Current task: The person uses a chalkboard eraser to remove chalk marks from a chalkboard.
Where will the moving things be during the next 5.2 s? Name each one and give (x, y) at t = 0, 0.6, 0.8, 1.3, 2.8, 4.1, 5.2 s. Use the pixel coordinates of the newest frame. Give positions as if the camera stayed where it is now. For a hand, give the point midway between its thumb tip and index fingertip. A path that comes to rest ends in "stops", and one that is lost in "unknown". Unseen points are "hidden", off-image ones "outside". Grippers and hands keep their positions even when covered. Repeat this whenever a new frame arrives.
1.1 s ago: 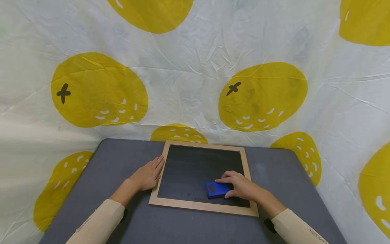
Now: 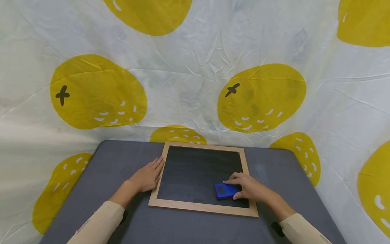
blue chalkboard eraser: (227, 191) (196, 187) (186, 187) (170, 187) (208, 186) (228, 181) (257, 162)
right hand: (231, 191) (200, 188) (190, 187) (174, 188) (214, 187) (233, 182) (261, 165)

